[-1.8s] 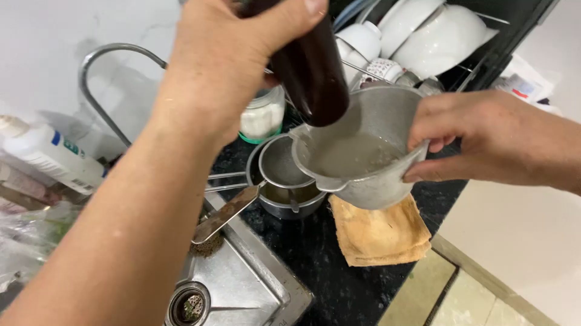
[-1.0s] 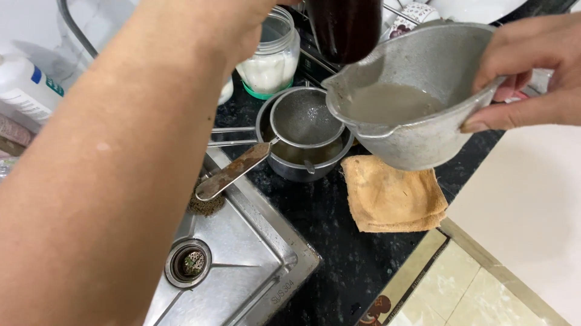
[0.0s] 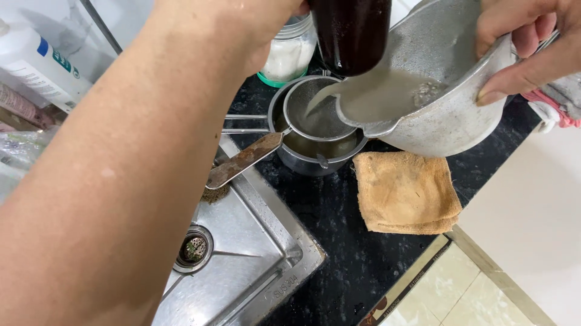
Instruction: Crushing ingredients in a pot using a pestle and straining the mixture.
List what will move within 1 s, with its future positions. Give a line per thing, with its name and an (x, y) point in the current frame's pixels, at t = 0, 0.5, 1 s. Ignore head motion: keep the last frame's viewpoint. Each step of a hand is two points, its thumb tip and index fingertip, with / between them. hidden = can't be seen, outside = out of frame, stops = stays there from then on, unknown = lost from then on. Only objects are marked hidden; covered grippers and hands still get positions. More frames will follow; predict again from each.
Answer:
dark wooden pestle: (350, 29) (347, 36) (342, 50)
right hand: (501, 100)/(491, 73) (479, 95)/(476, 72) (471, 96)/(462, 69)

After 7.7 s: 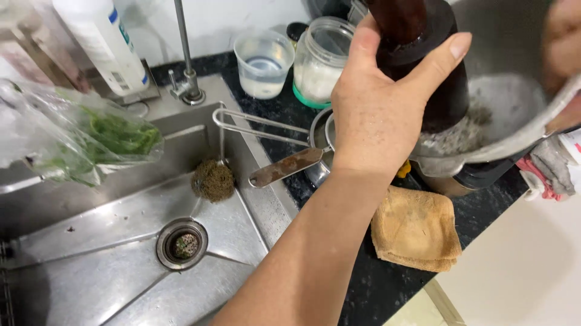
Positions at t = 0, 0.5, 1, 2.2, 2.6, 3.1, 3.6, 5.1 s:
dark wooden pestle: (422, 59) (569, 71) outside (489, 167) (481, 161) stops
gray aluminum pot with spout: hidden (486, 216) (478, 241) (453, 232) stops
mesh strainer with wooden handle: (329, 134) (329, 134) (329, 134) (329, 134) (329, 134) (329, 134) (329, 134) (356, 142)
left hand: (465, 45)/(412, 15) outside/(538, 46) outside/(566, 133) (509, 178)/(449, 135) (494, 147)/(447, 111) (321, 130)/(319, 110) (311, 175)/(303, 149) (306, 174)/(309, 150)

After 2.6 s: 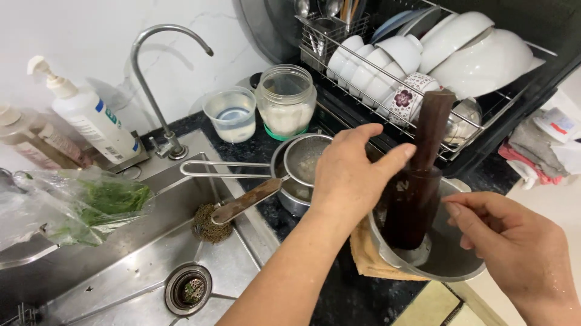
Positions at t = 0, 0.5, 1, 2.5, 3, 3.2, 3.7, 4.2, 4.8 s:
metal spoon: hidden hidden hidden (366, 159) (339, 167) (338, 175) (339, 177) (348, 166) (339, 172)
left hand: (409, 150)/(373, 126) (268, 168)/(264, 152) (276, 205)/(269, 184) (276, 205)/(278, 183) stops
right hand: (455, 212)/(451, 202) (361, 199)/(357, 186) (318, 224)/(314, 197) (390, 149)/(386, 146) (354, 168)/(349, 163) (354, 173)/(348, 169) (356, 174)/(349, 171) (364, 174)/(355, 169) (360, 169)/(352, 166)

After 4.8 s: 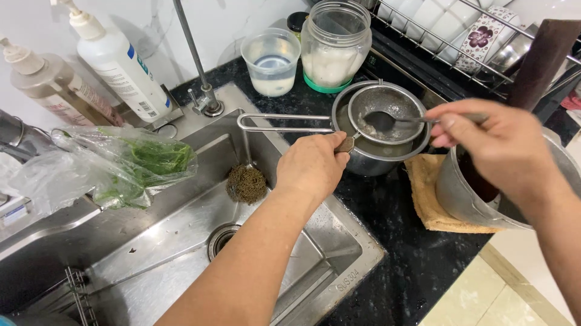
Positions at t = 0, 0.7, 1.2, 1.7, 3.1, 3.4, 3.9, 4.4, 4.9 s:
mesh strainer with wooden handle: (386, 114) (387, 115) (387, 116) (385, 115) (381, 118) (373, 121) (377, 127) stops
metal spoon: (419, 120) (429, 124) (424, 122) (436, 113) (434, 111) (428, 116) (425, 119) (405, 109) (406, 107)
left hand: (344, 157)/(343, 134) (342, 157)/(341, 133) (343, 157)/(342, 134) (342, 157)/(341, 135) (346, 149)/(338, 139) (341, 154)/(331, 150) (340, 162)/(336, 145) stops
right hand: (450, 115)/(435, 113) (457, 117)/(442, 117) (455, 115)/(439, 114) (456, 111)/(442, 107) (459, 107)/(444, 106) (455, 111)/(440, 111) (448, 120)/(434, 119) (431, 101)/(420, 102) (428, 105)/(414, 105)

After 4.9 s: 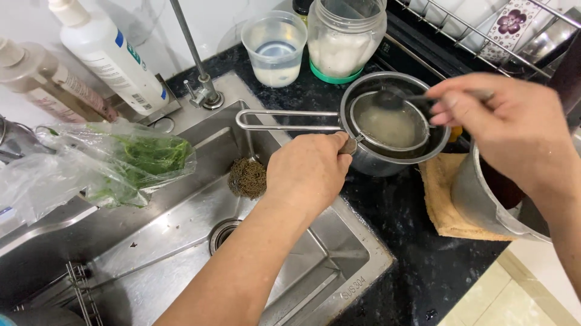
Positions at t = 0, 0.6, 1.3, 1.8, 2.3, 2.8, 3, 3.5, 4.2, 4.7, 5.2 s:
metal spoon: (425, 99) (447, 87) (448, 103) (451, 93) (426, 101) (414, 113) (451, 95) (450, 117) (449, 101) (433, 117) (426, 115)
right hand: (452, 97)/(435, 96) (479, 71)/(461, 76) (479, 80)/(461, 91) (471, 71)/(454, 80) (457, 93)/(437, 95) (444, 114)/(425, 112) (481, 88)/(461, 89) (483, 100)/(465, 105) (480, 94)/(462, 95) (464, 100)/(448, 105) (460, 102)/(443, 106)

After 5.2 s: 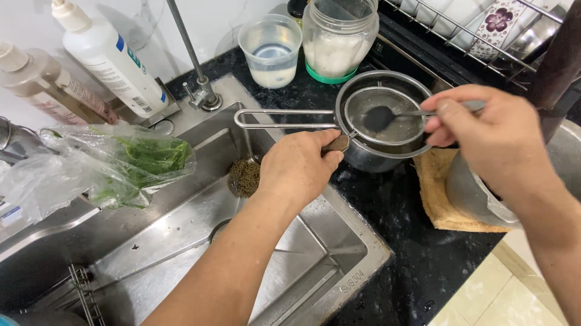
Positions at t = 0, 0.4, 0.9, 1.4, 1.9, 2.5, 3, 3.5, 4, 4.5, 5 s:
mesh strainer with wooden handle: (386, 116) (384, 116) (384, 118) (391, 113) (406, 87) (422, 66) (424, 53) (426, 53) (416, 61) (388, 100) (382, 120)
metal spoon: (418, 113) (447, 99) (436, 118) (472, 100) (480, 103) (493, 68) (510, 60) (496, 88) (490, 90) (479, 98) (434, 128)
left hand: (338, 156)/(338, 133) (339, 154)/(338, 136) (338, 154)/(337, 134) (336, 162)/(331, 136) (338, 150)/(330, 121) (339, 134)/(331, 104) (340, 129)/(329, 100) (347, 133)/(334, 106) (342, 139)/(330, 113) (332, 145)/(325, 124) (337, 142)/(330, 136)
right hand: (449, 100)/(433, 104) (475, 100)/(458, 97) (462, 112)/(445, 110) (510, 103)/(487, 96) (527, 105)/(496, 92) (539, 96)/(510, 78) (552, 98)/(525, 82) (533, 115)/(511, 101) (522, 131)/(506, 103) (522, 119)/(503, 102) (457, 141)/(444, 128)

